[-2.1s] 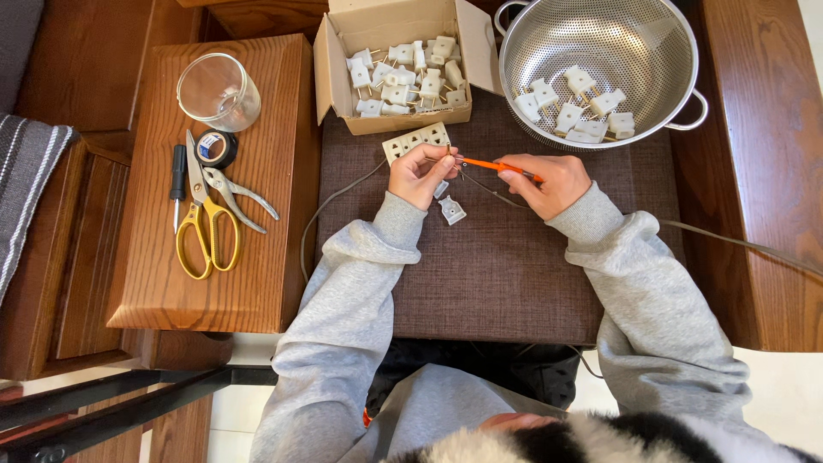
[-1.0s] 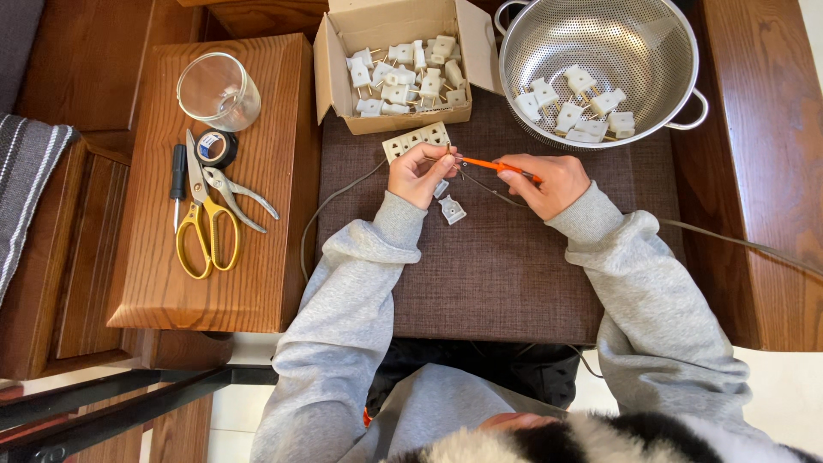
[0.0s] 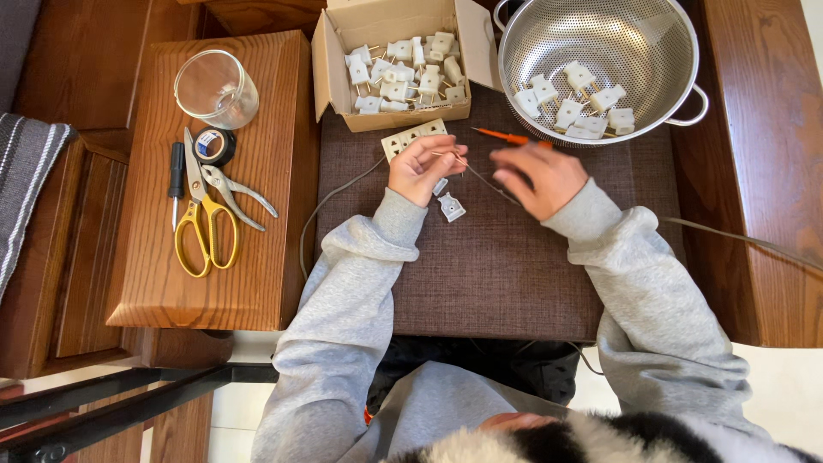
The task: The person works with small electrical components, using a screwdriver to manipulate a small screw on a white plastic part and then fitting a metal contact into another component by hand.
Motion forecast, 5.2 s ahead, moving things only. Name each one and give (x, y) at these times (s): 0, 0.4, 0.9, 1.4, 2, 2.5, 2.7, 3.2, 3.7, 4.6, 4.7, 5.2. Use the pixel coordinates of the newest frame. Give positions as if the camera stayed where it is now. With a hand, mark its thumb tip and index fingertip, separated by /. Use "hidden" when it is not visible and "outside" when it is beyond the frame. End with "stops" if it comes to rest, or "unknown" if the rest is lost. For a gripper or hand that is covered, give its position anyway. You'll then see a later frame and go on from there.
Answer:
grey cord end with brass prongs: (458, 157) (475, 168) (472, 176) (472, 175) (476, 179) (475, 176) (485, 155) (497, 145) (501, 142) (428, 136) (432, 136) (402, 130)
white plug shell half: (451, 207) (451, 207) (451, 207) (451, 207) (451, 207) (451, 207) (451, 207) (454, 212) (456, 185) (435, 133) (438, 132) (399, 121)
left hand: (453, 155)/(453, 136) (471, 170)/(467, 142) (474, 173)/(467, 148) (467, 165)/(467, 152) (468, 170)/(473, 159) (467, 166)/(472, 153) (444, 150)/(450, 134) (447, 209)/(454, 194) (468, 193)/(463, 182) (431, 145)/(429, 138) (430, 143)/(434, 136) (397, 130)/(402, 129)
right hand: (499, 168)/(492, 157) (491, 185)/(484, 184) (492, 192)/(488, 191) (491, 188)/(484, 185) (488, 188)/(486, 192) (489, 184)/(486, 189) (499, 169)/(495, 170) (508, 158)/(504, 159) (508, 159)/(507, 159) (440, 148)/(447, 145) (443, 149)/(449, 146) (459, 165)/(458, 169)

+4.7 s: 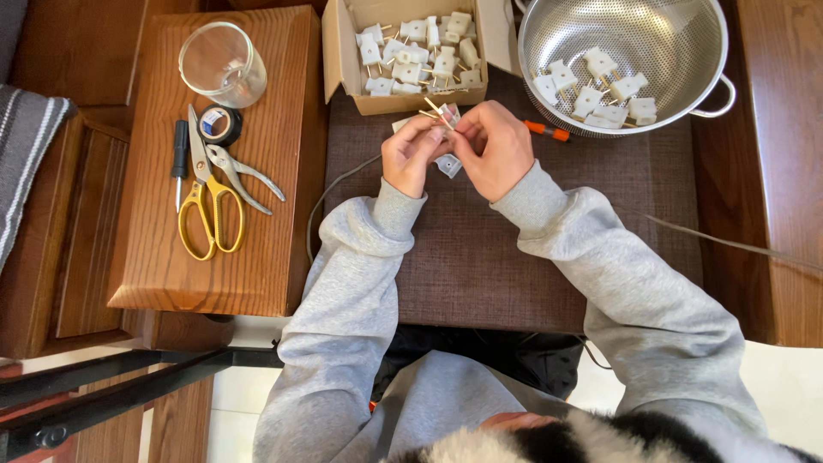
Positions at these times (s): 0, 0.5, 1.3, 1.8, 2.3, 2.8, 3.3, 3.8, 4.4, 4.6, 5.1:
grey cord end with brass prongs: (442, 118) (411, 112) (444, 127) (442, 124) (443, 125) (454, 136) (446, 127) (451, 131) stops
white plug shell half: (450, 114) (410, 101) (455, 129) (452, 126) (457, 124) (473, 127) (476, 122) (472, 130) stops
left hand: (440, 126)/(444, 119) (406, 111)/(412, 110) (459, 133)/(457, 129) (456, 132)/(450, 118) (448, 131)/(452, 126) (461, 143)/(469, 141) (450, 132)/(450, 115) (451, 133)/(452, 119) stops
right hand: (454, 133)/(461, 129) (470, 150)/(468, 154) (468, 144)/(464, 141) (462, 153)/(460, 148) (468, 143)/(474, 136) (482, 130)/(490, 121) (487, 131)/(488, 120) (482, 137)/(482, 118) (473, 144)/(474, 126) (473, 144)/(471, 128) (467, 139)/(464, 116)

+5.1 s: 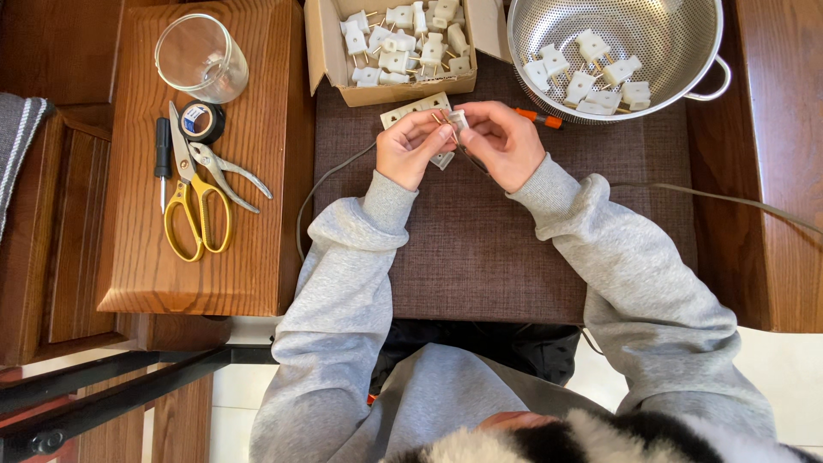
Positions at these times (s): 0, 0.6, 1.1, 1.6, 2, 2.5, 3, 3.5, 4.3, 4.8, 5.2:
white plug shell half: (459, 123) (458, 132) (456, 146) (451, 151) (452, 150) (453, 148) (453, 150) (454, 147) (460, 140) stops
right hand: (461, 132)/(457, 107) (453, 145)/(461, 114) (456, 143)/(459, 127) (454, 147)/(458, 133) (457, 146)/(461, 131) (455, 148)/(460, 133) (457, 147)/(460, 133) (459, 145)/(462, 133) (463, 140)/(465, 133) stops

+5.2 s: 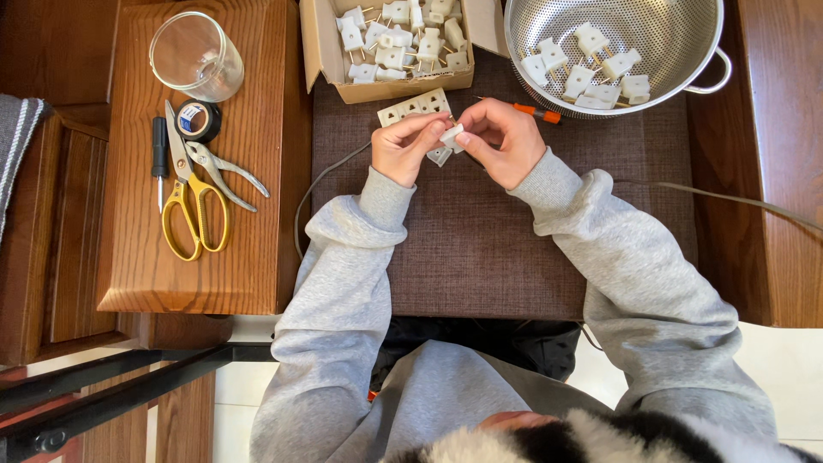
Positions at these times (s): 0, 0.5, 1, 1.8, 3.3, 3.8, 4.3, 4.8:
left hand: (443, 124)/(444, 113) (440, 121)/(447, 111) (448, 127)/(447, 109) (449, 129)/(451, 109) (447, 131)/(450, 119) (444, 126)/(452, 122) (456, 139)/(450, 114) (450, 137)/(451, 120)

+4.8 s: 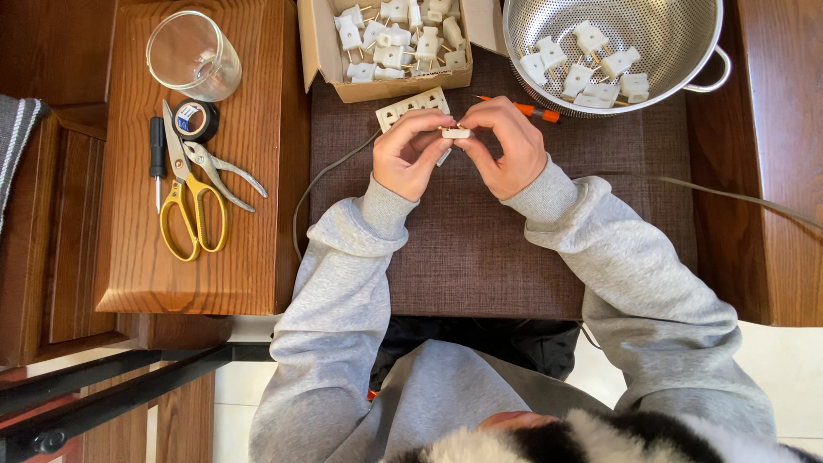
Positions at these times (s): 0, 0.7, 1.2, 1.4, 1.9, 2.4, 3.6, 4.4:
white plug shell half: (455, 134) (455, 132) (455, 134) (455, 133) (456, 136) (459, 136) (450, 116) (455, 123)
left hand: (448, 136)/(449, 118) (449, 135)/(450, 110) (449, 138)/(449, 112) (450, 134)/(451, 112) (440, 128)/(450, 126) (456, 141)/(455, 128) (441, 125)/(439, 95) (450, 133)/(442, 102)

